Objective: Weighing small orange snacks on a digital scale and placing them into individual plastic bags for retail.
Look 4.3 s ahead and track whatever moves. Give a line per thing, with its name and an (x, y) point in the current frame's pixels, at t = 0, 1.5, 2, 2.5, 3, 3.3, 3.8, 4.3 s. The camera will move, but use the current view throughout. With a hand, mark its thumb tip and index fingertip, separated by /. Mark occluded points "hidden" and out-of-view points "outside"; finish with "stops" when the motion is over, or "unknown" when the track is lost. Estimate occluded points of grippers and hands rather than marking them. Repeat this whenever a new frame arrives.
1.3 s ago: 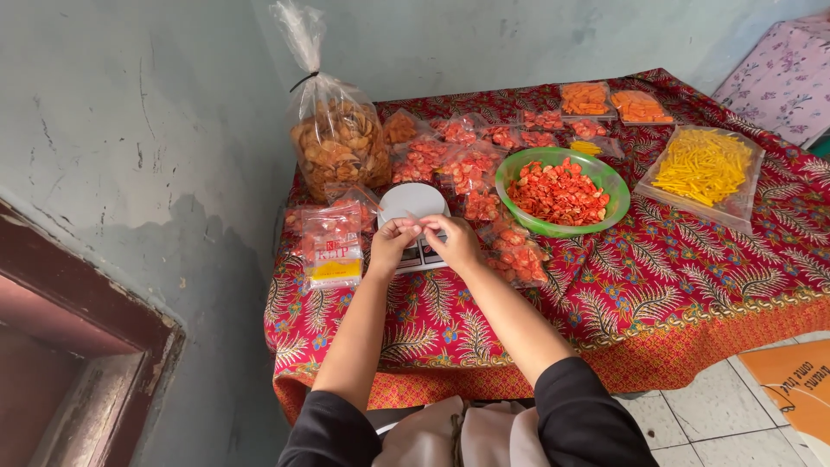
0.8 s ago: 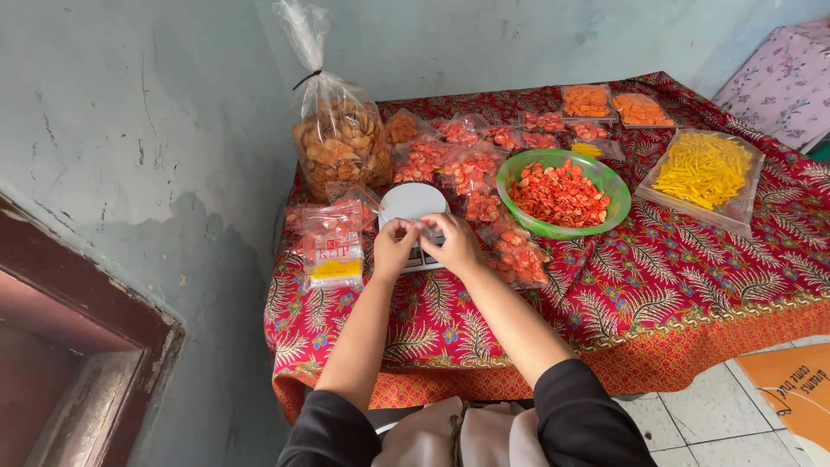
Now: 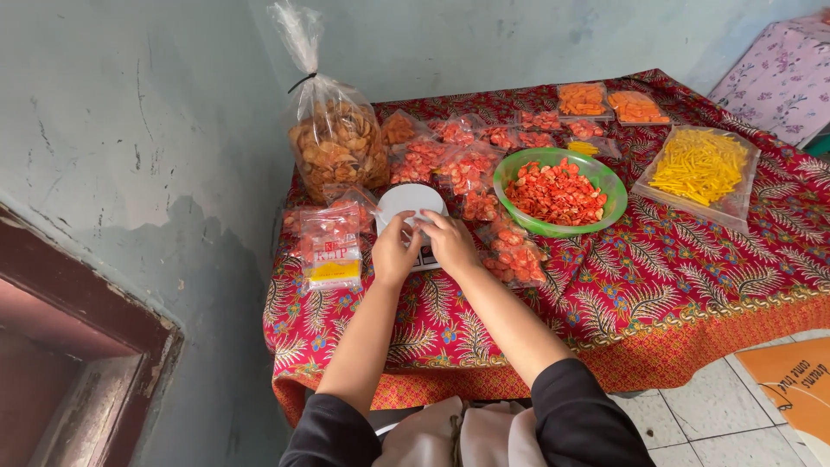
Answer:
left hand: (415, 233)/(413, 216) (379, 217)/(384, 220) (373, 218)/(371, 212) (422, 248)/(418, 217) (422, 241)/(406, 217) (421, 241)/(406, 217) (428, 245)/(409, 221) (440, 253)/(413, 220)
right hand: (427, 227)/(421, 228) (420, 234)/(426, 211) (425, 239)/(431, 205) (423, 240)/(422, 221) (529, 196)/(521, 188) (524, 205)/(517, 200) (527, 202)/(528, 195) (484, 195)/(485, 183)

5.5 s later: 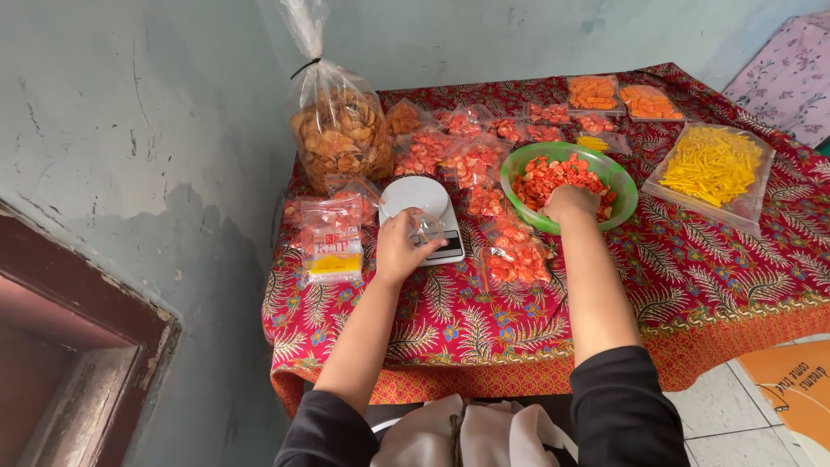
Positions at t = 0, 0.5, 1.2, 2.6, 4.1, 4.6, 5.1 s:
red-orange snack piece: hidden hidden hidden hidden hidden (572, 189) (550, 180)
right hand: (544, 208)/(548, 208) (548, 208)/(550, 206) (559, 218)/(557, 210) (433, 225)/(428, 218) (569, 196)/(585, 192) (566, 196)/(571, 186) (543, 187)/(543, 178)

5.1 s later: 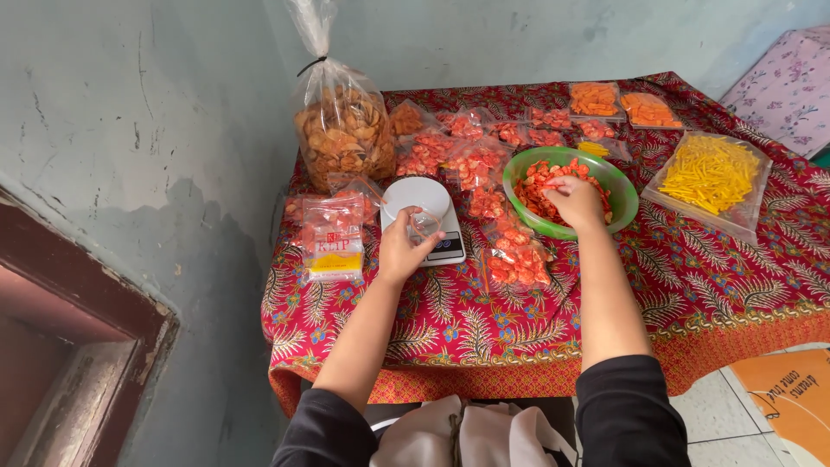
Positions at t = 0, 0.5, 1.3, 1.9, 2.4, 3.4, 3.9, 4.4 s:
red-orange snack piece: (551, 185) (444, 214) hidden hidden hidden hidden hidden hidden
red-orange snack piece: hidden hidden hidden hidden hidden (496, 194) (441, 227) (444, 222)
right hand: (544, 192)/(545, 183) (442, 226)/(442, 215) (542, 212)/(559, 207) (544, 218)/(552, 214) (538, 210)/(542, 207) (499, 194)/(500, 191) (442, 224)/(437, 221) (441, 226)/(440, 219)

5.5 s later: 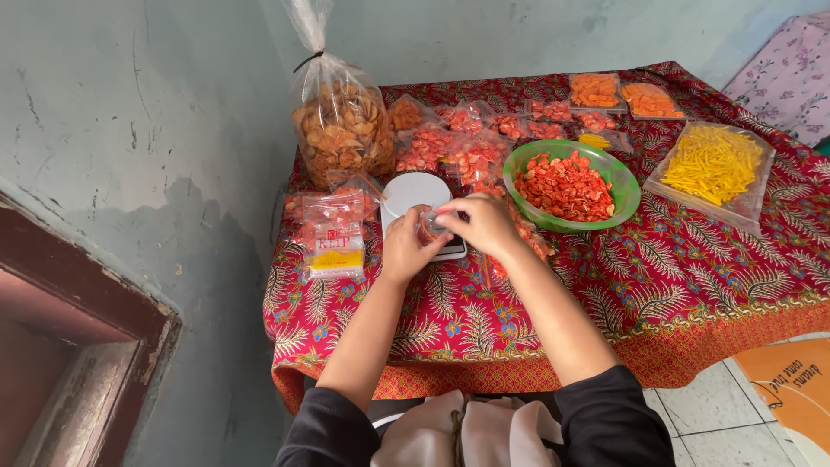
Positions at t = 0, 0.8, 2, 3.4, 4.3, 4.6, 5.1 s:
right hand: (445, 214)/(440, 208) (552, 211)/(557, 212) (515, 185)/(520, 179) (525, 193)/(524, 185) (531, 196)/(535, 191) (538, 186)/(544, 179) (543, 200)/(548, 195)

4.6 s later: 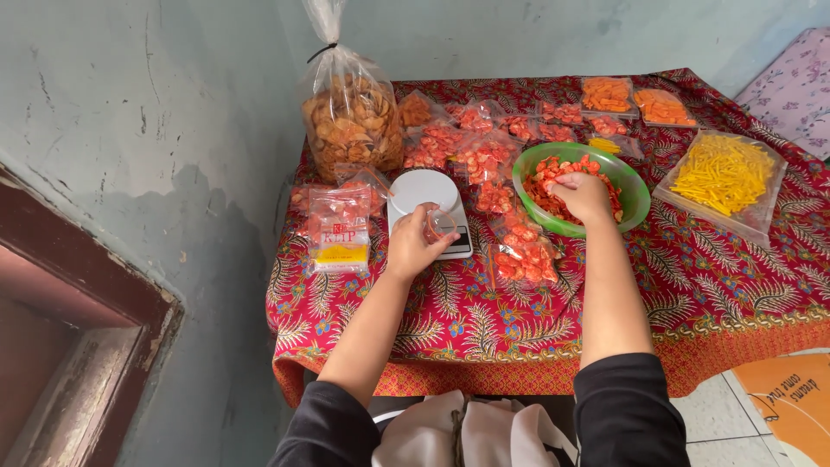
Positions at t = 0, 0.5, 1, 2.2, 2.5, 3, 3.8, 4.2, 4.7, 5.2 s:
left hand: (456, 238)/(436, 210) (456, 239)/(437, 210) (456, 239)/(437, 210) (460, 240)/(441, 209) (459, 238)/(440, 207) (457, 238)/(440, 208) (454, 240)/(440, 208) (457, 238)/(440, 207) (458, 235)/(437, 204) (408, 201)/(423, 191)
right hand: (549, 189)/(555, 182) (554, 203)/(558, 198) (563, 207)/(566, 201) (453, 224)/(448, 215) (453, 225)/(448, 216) (453, 228)/(449, 220) (452, 229)/(451, 223) (453, 222)/(447, 219) (448, 216)/(444, 204) (437, 230)/(442, 192)

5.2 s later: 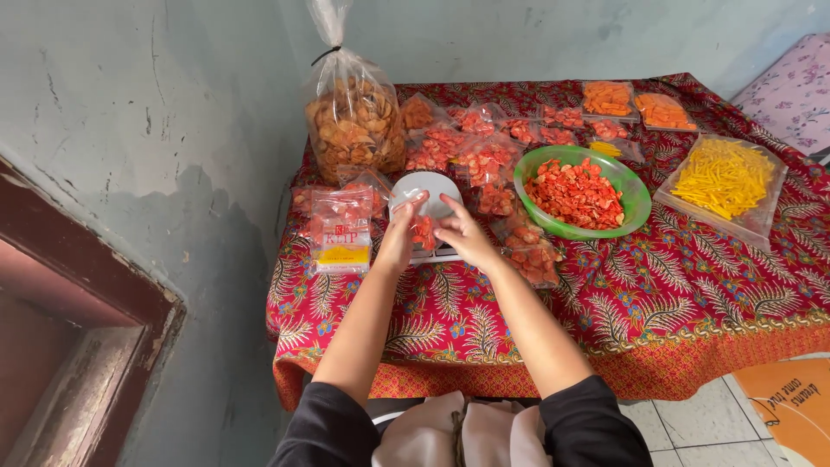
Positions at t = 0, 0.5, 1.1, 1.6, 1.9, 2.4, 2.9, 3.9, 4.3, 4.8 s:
small clear zip bag: (423, 226) (427, 217) (441, 222) (445, 220) (443, 221) (435, 218) (449, 207) (448, 218) (442, 215) (437, 220)
left hand: (407, 202)/(423, 192) (436, 221)/(430, 210) (441, 223)/(434, 214) (444, 228)/(441, 217) (441, 228)/(436, 210) (438, 225)/(435, 208) (444, 231)/(438, 208) (440, 233)/(439, 209) (440, 228)/(437, 220) (445, 230)/(443, 221)
right hand: (436, 231)/(442, 193) (449, 223)/(457, 194) (455, 216)/(461, 189) (468, 209)/(477, 185) (470, 211)/(480, 186) (447, 232)/(454, 205) (458, 218)/(462, 204) (453, 224)/(460, 207) (456, 220)/(457, 204) (452, 227)/(455, 207)

